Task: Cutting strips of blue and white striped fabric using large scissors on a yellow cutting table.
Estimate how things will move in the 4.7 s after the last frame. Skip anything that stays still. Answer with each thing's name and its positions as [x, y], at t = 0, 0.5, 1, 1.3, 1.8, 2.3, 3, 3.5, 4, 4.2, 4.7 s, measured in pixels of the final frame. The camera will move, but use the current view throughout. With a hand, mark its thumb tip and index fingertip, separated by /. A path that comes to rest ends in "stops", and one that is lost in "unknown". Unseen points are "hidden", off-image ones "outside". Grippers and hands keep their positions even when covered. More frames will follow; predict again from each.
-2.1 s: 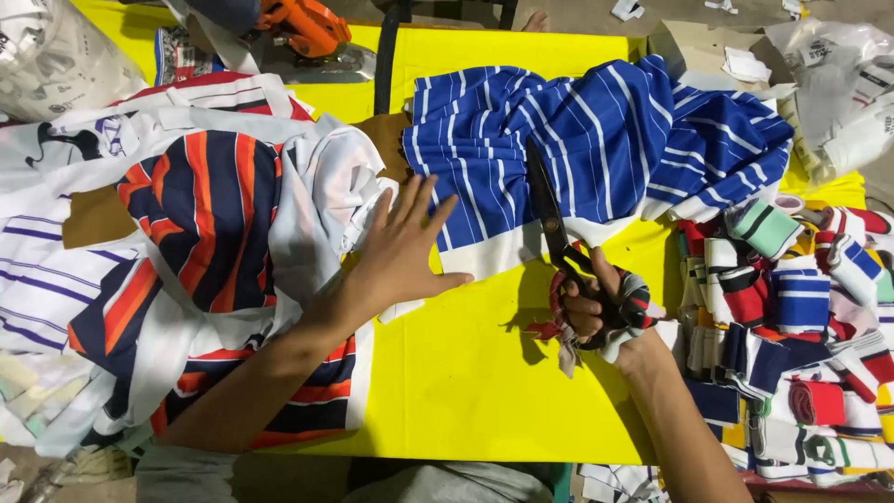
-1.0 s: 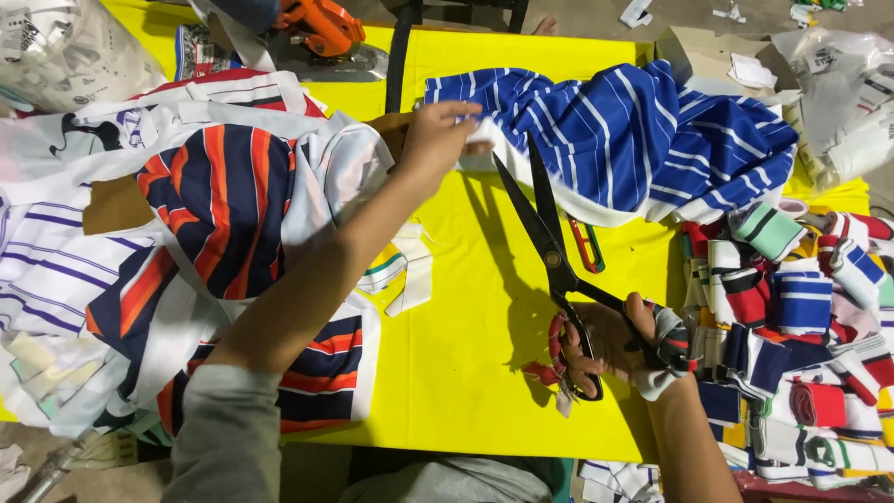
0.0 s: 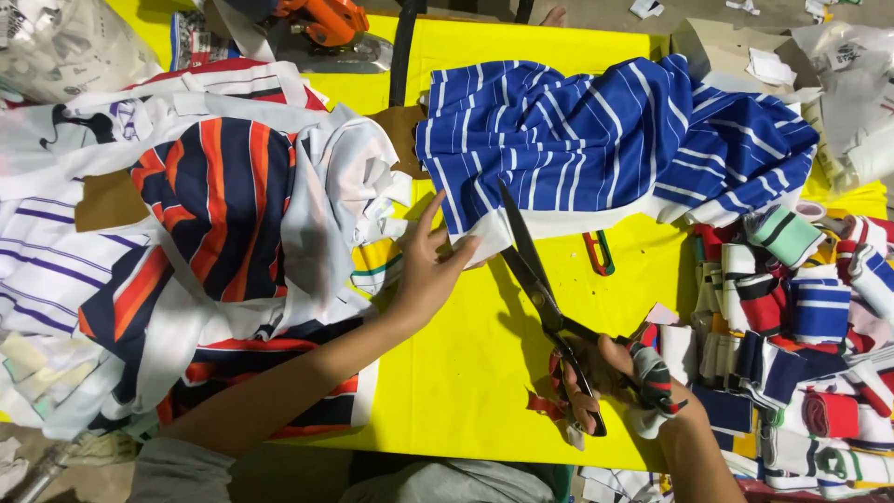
large black tailor scissors: [546, 306] [559, 314] [531, 329] [525, 319] [522, 315] [518, 319] [515, 317] [508, 295] [519, 286] [495, 265] [503, 275]
left hand: [476, 242]/[446, 192] [487, 257]/[485, 218] [485, 264]/[473, 215] [486, 261]/[475, 227] [490, 264]/[478, 227] [491, 268]/[477, 227] [486, 267]/[470, 220] [479, 241]/[458, 192] [483, 225]/[459, 160] [472, 217]/[450, 166] [472, 231]/[447, 183]
right hand: [604, 342]/[570, 391] [576, 347]/[565, 411] [556, 382]/[550, 378] [548, 373]/[547, 397] [534, 372]/[539, 386] [531, 376]/[552, 411] [531, 369]/[547, 438] [504, 332]/[513, 389] [551, 327]/[529, 378] [512, 320]/[508, 363] [518, 305]/[522, 372]

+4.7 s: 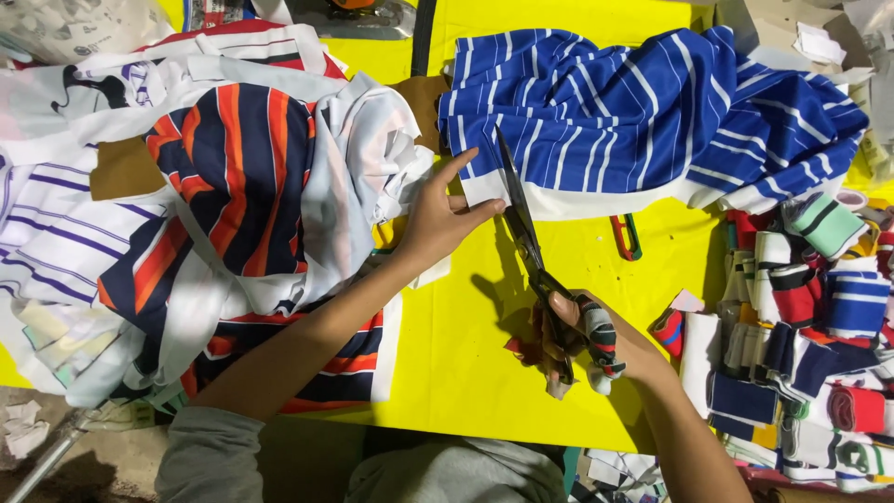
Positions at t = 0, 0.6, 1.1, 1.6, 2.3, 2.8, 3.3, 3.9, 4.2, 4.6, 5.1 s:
right hand: [548, 287]/[549, 355] [543, 297]/[551, 365] [540, 304]/[546, 351] [522, 309]/[531, 323] [524, 314]/[528, 343] [520, 306]/[529, 350] [514, 303]/[519, 329] [514, 300]/[519, 333] [516, 299]/[522, 333] [510, 292]/[518, 321] [518, 296]/[527, 338]

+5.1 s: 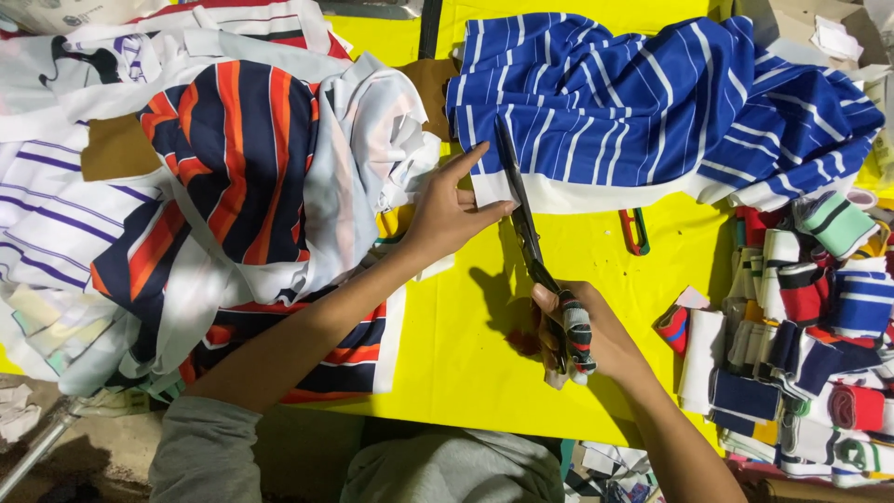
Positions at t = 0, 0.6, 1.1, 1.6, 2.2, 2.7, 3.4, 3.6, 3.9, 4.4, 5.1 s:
left hand: [509, 211]/[487, 147] [506, 212]/[485, 151] [498, 184]/[487, 154] [492, 165]/[485, 153] [505, 188]/[502, 129] [504, 204]/[491, 142] [507, 208]/[492, 141] [508, 208]/[490, 139] [510, 208]/[489, 133] [508, 211]/[488, 141] [506, 210]/[485, 141]
right hand: [528, 290]/[534, 333] [526, 284]/[530, 327] [530, 280]/[530, 328] [567, 267]/[547, 315] [565, 281]/[547, 317] [563, 280]/[544, 316] [554, 283]/[551, 316] [555, 287]/[551, 323] [552, 289]/[549, 318] [550, 288]/[550, 308] [545, 286]/[546, 325]

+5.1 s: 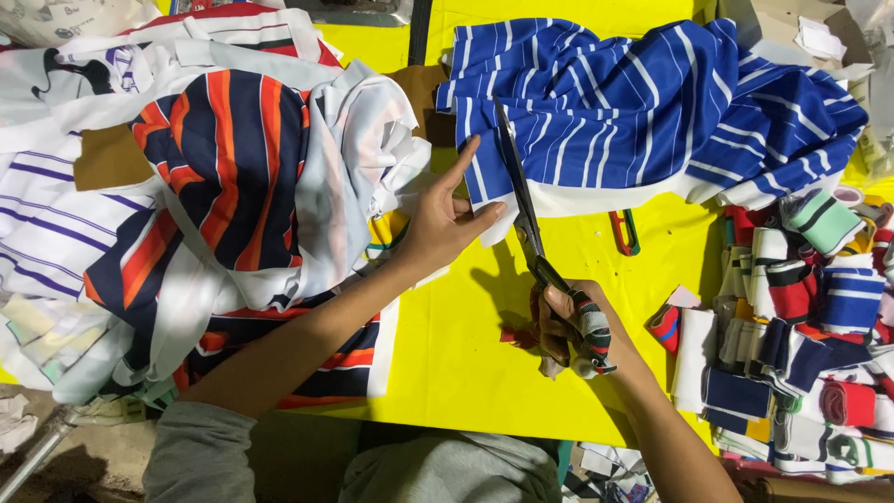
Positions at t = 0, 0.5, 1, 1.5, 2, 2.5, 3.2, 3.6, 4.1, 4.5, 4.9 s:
left hand: [495, 213]/[474, 146] [496, 217]/[477, 147] [497, 217]/[477, 148] [499, 221]/[481, 150] [490, 190]/[453, 123] [492, 172]/[455, 107] [494, 194]/[482, 126] [493, 191]/[476, 125] [492, 195]/[473, 128] [494, 194]/[472, 123] [495, 198]/[474, 131]
right hand: [534, 287]/[536, 326] [541, 289]/[543, 322] [542, 287]/[543, 319] [539, 286]/[540, 317] [529, 293]/[533, 334] [542, 296]/[538, 337] [554, 300]/[531, 334] [552, 298]/[528, 328] [550, 298]/[529, 327] [549, 297]/[527, 328] [524, 296]/[517, 338]

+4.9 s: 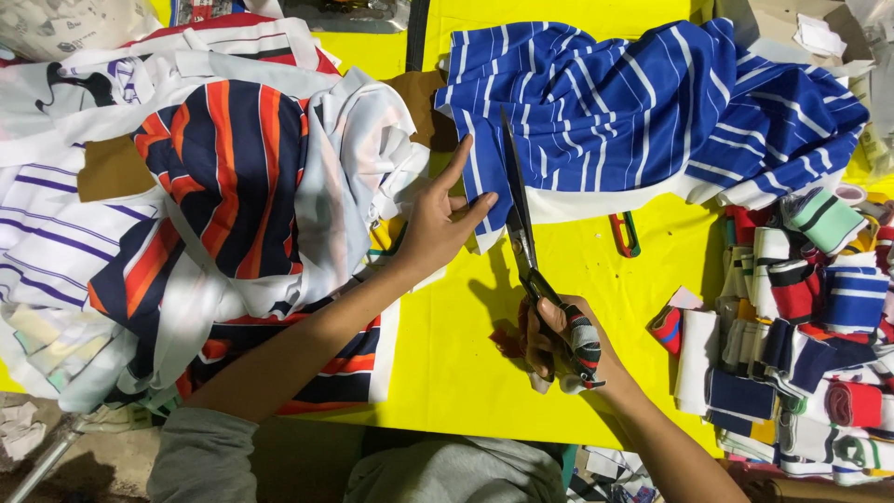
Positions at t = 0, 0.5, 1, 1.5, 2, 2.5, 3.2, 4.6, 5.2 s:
left hand: [491, 203]/[470, 137] [491, 203]/[470, 138] [478, 151]/[461, 114] [482, 175]/[483, 135] [487, 190]/[475, 129] [488, 189]/[474, 126] [490, 189]/[473, 126] [478, 171]/[470, 123] [487, 184]/[473, 124]
right hand: [521, 301]/[515, 342] [523, 301]/[519, 343] [518, 314]/[519, 346] [539, 306]/[524, 337] [547, 308]/[523, 336] [546, 305]/[528, 332] [536, 304]/[524, 335] [523, 312]/[518, 344] [522, 308]/[520, 341]

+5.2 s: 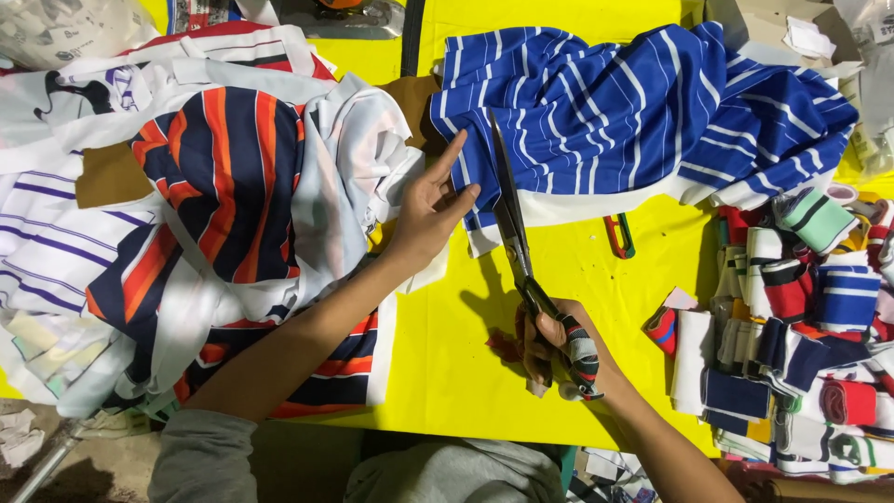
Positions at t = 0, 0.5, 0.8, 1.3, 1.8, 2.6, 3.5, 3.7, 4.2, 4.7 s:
left hand: [481, 188]/[466, 129] [479, 193]/[463, 132] [479, 192]/[465, 131] [480, 193]/[464, 132] [480, 194]/[462, 131] [459, 154]/[431, 105] [469, 186]/[467, 135] [468, 189]/[462, 132] [467, 193]/[454, 126] [463, 181]/[452, 126]
right hand: [516, 311]/[515, 344] [514, 313]/[514, 346] [513, 315]/[513, 348] [511, 315]/[514, 349] [507, 318]/[512, 352] [516, 330]/[517, 351] [527, 321]/[529, 341] [530, 316]/[531, 336] [537, 321]/[537, 341] [542, 325]/[538, 344]

